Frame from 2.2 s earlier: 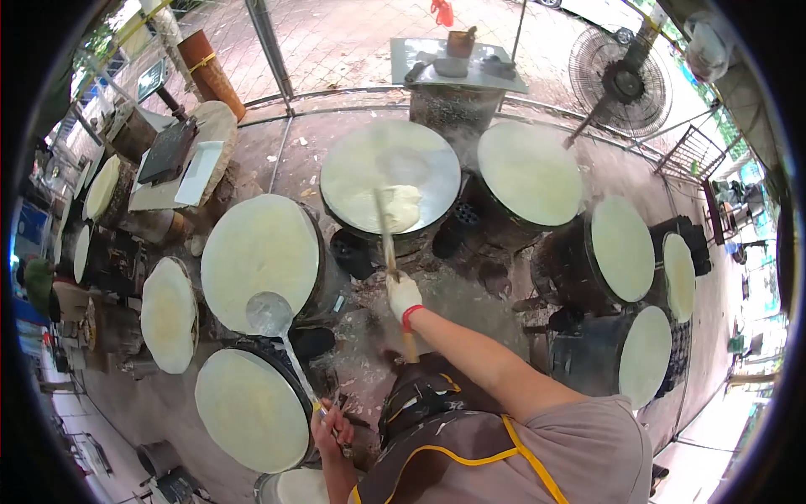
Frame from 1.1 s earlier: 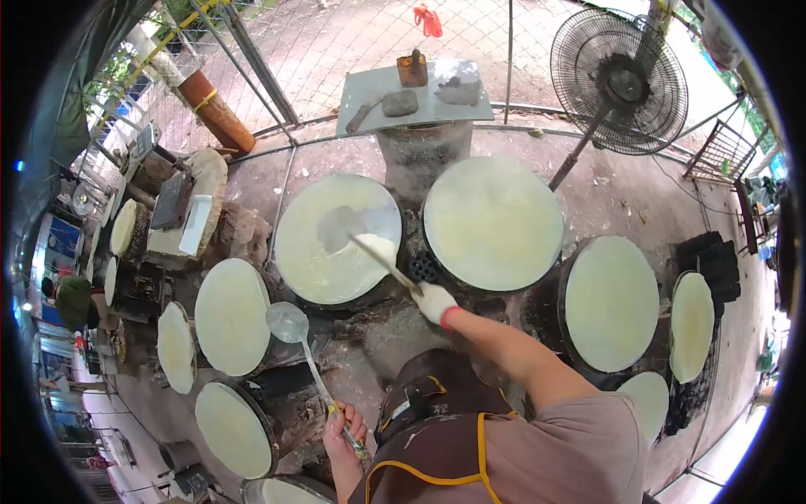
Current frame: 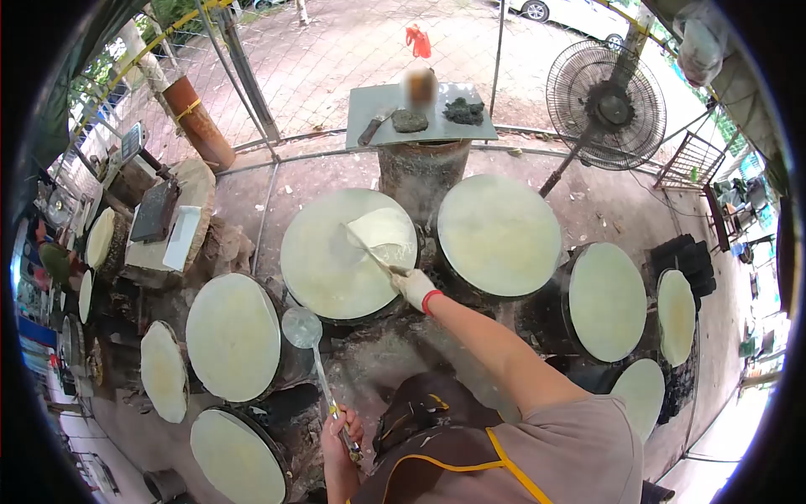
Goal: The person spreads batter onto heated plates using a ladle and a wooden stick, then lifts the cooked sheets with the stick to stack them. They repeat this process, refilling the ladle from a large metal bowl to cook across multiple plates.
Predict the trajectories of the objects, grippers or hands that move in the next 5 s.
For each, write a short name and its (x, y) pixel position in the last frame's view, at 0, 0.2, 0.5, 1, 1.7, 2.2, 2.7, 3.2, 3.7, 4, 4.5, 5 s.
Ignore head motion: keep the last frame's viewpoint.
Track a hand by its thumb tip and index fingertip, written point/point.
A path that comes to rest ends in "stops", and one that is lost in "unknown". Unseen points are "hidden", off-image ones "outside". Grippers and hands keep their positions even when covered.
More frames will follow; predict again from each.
long-handled metal ladle: (320, 372) (325, 370) (329, 369) (342, 354) (346, 308) (328, 349) outside outside outside outside outside outside
flat wooden spreading stick: (389, 271) (412, 297) (391, 283) (398, 241) (395, 309) (380, 324) (255, 409) (199, 427) (199, 350) (239, 278) (248, 285) (95, 355)
thin round pale cooked sheet: (237, 457) (237, 457) (237, 457) (237, 457) (237, 457) (237, 457) (237, 457) (234, 465) (211, 401) (239, 338) (238, 337) (159, 381)
thin round pale cooked sheet: (233, 336) (233, 336) (233, 336) (233, 336) (233, 336) (233, 336) (233, 336) (233, 336) (233, 336) (216, 346) (186, 364) (155, 382)
left hand: (341, 416)/(343, 409) (341, 411)/(343, 405) (344, 407)/(344, 401) (359, 390)/(360, 387) (374, 331)/(372, 334) (349, 373)/(349, 386) outside outside outside outside outside outside
right hand: (401, 276)/(399, 269) (420, 313)/(417, 304) (393, 285)/(394, 277) (398, 245)/(402, 244) (406, 314)/(403, 312) (397, 330)/(391, 322) (266, 424)/(275, 418) (211, 441)/(215, 432) (202, 368)/(208, 367) (240, 294)/(252, 287) (244, 298)/(253, 295) (109, 368)/(112, 359)

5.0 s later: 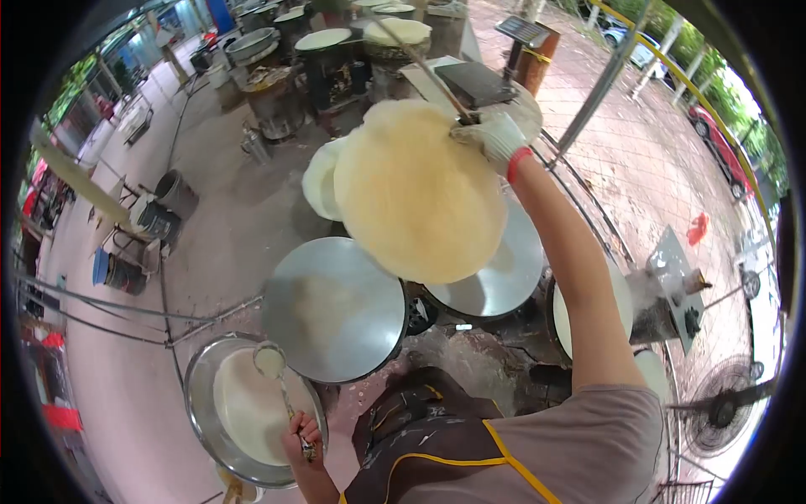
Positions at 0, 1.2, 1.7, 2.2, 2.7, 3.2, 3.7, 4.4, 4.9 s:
long-handled metal ladle: (285, 397) (262, 448) (256, 430) (176, 419) (259, 436) (510, 316) (503, 253) (463, 213) (449, 215)
flat wooden spreading stick: (453, 103) (289, 330) (270, 405) (218, 429) (299, 401) (530, 352) (536, 296) (526, 274) (497, 248)
thin round pale cooked sheet: (419, 195) (362, 173) stops
left hand: (294, 415)/(296, 420) (281, 457)/(284, 458) (277, 451)/(274, 455) (200, 441)/(203, 445) (283, 460)/(281, 466) (505, 351)/(499, 358) (493, 283)/(489, 275) (448, 245)/(444, 232) (416, 246)/(428, 224)
right hand: (455, 135)/(459, 134) (308, 343)/(303, 326) (274, 404)/(284, 405) (206, 419)/(209, 423) (304, 409)/(300, 398) (547, 378)/(543, 361) (534, 318)/(539, 311) (525, 280)/(523, 279) (502, 257)/(499, 259)

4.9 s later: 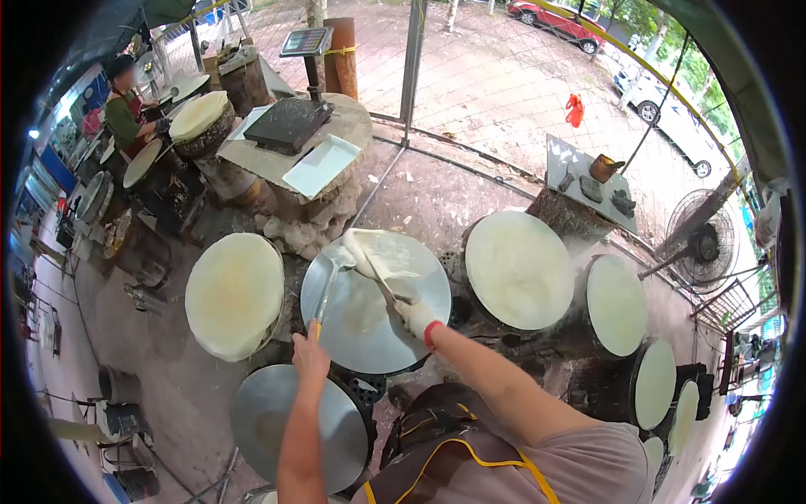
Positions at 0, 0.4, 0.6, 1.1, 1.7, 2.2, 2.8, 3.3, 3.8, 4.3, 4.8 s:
long-handled metal ladle: (324, 300) (315, 320) (314, 339) (311, 363) (320, 379) (393, 398) (402, 398) (332, 434) outside outside (411, 472)
flat wooden spreading stick: (389, 295) (383, 297) (386, 292) (396, 302) (382, 294) (398, 301) (435, 293) (386, 401) (389, 390) (420, 392) (462, 364)
left hand: (316, 349)/(312, 322) (309, 376)/(303, 349) (313, 394)/(304, 366) (345, 410)/(329, 401) (364, 408)/(359, 406) (434, 439)/(419, 435) (433, 436)/(417, 431) (373, 485)/(361, 475) outside outside (443, 499)/(441, 488)
right hand: (398, 303)/(398, 302) (396, 302)/(393, 299) (395, 301)/(396, 294) (410, 302)/(401, 303) (393, 291)/(391, 295) (413, 296)/(412, 301) (447, 303)/(442, 306) (392, 411)/(385, 402) (390, 403)/(393, 398) (416, 402)/(414, 398) (470, 371)/(468, 368)

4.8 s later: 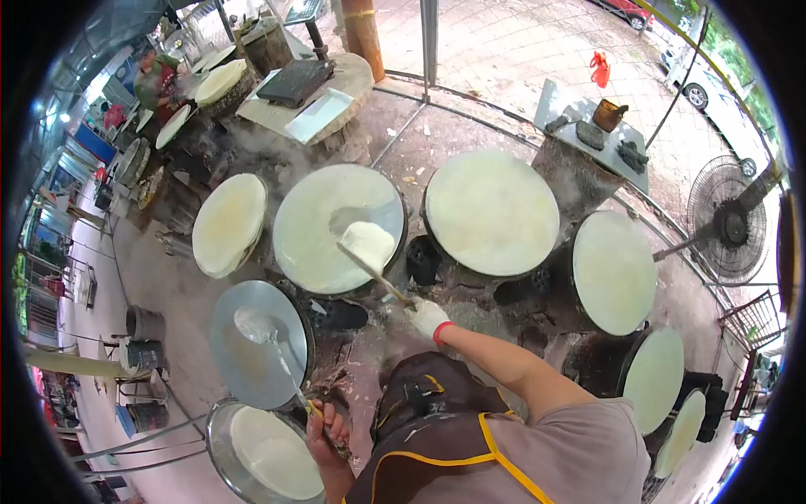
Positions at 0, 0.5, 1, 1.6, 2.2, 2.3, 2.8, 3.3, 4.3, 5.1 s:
long-handled metal ladle: (288, 373) (313, 351) (298, 345) (320, 324) (319, 290) (326, 281) (303, 287) (226, 339) (213, 358) (221, 396)
flat wooden spreading stick: (399, 295) (413, 260) (408, 251) (388, 215) (400, 249) (398, 272) (372, 276) (329, 303) (274, 336) (240, 354)
left hand: (312, 415)/(317, 404) (336, 395)/(338, 385) (315, 389)/(317, 379) (330, 364)/(336, 357) (343, 316)/(340, 319) (353, 305)/(350, 308) (312, 317)/(320, 314) (261, 371)/(258, 364) (230, 385)/(216, 374) (235, 435)/(224, 418)
right hand: (404, 303)/(409, 301) (423, 272)/(427, 267) (407, 261)/(408, 253) (388, 222)/(389, 219) (409, 256)/(406, 256) (403, 279)/(401, 280) (386, 285)/(382, 278) (338, 313)/(335, 304) (267, 344)/(274, 336) (246, 360)/(248, 353)

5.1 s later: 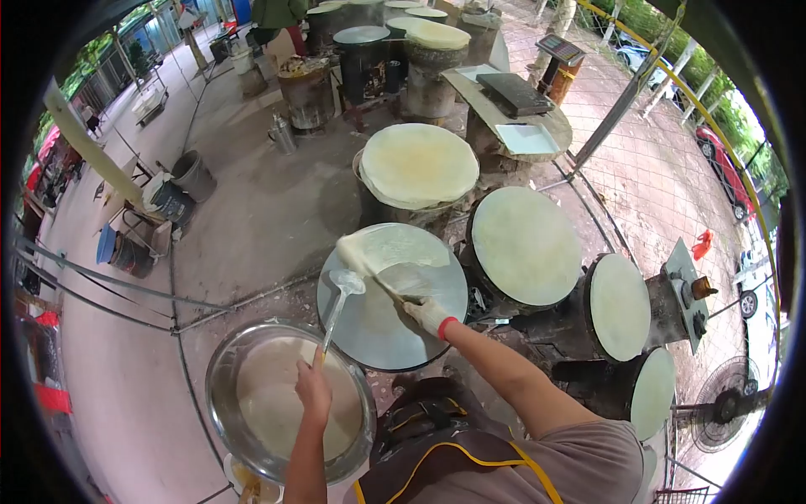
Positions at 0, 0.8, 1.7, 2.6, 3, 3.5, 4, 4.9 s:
long-handled metal ladle: (331, 325) (312, 387) (354, 439) (336, 458) (304, 488) (312, 483) (356, 475) (422, 432)
flat wooden spreading stick: (398, 297) (413, 304) (445, 300) (440, 370) (382, 403) (407, 388) (463, 363) (491, 355)
left hand: (317, 377)/(317, 351) (356, 416)/(345, 405) (394, 450)/(384, 445) (356, 481)/(355, 472) outside/(322, 500) outside/(329, 500) (371, 496)/(378, 489) (442, 462)/(440, 454)
right hand: (409, 309)/(406, 302) (430, 300)/(423, 301) (456, 295)/(455, 299) (447, 387)/(440, 384) (377, 418)/(386, 413) (405, 400)/(409, 394) (462, 376)/(459, 375) (500, 364)/(497, 357)

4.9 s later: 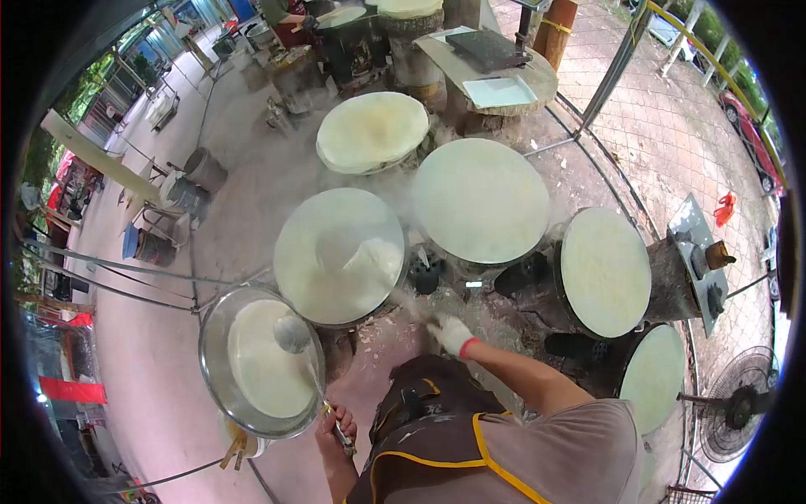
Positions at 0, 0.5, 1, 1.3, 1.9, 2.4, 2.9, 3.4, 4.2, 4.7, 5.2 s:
long-handled metal ladle: (314, 378) (299, 378) (295, 371) (297, 366) (326, 368) (315, 348) (282, 347) (366, 393) outside (586, 488) outside
flat wooden spreading stick: (422, 315) (405, 260) (406, 315) (395, 270) (377, 240) (378, 278) (383, 308) (487, 402) outside outside outside
thin round pale cooked sheet: (627, 479) (627, 479) (627, 479) (627, 479) (627, 479) (627, 479) (627, 479) (627, 479) (616, 494) (614, 498) outside
left hand: (329, 412)/(332, 405) (308, 409)/(312, 402) (300, 401)/(304, 395) (303, 397)/(308, 391) (336, 397)/(339, 393) (334, 368)/(332, 369) (291, 374)/(295, 373) (363, 412)/(357, 422) outside (570, 493)/(567, 496) outside
right hand: (429, 325)/(432, 318) (399, 273)/(402, 262) (409, 328)/(411, 318) (386, 275)/(391, 269) (377, 247)/(377, 244) (393, 283)/(389, 279) (381, 316)/(381, 310) (480, 418)/(484, 408) outside outside outside

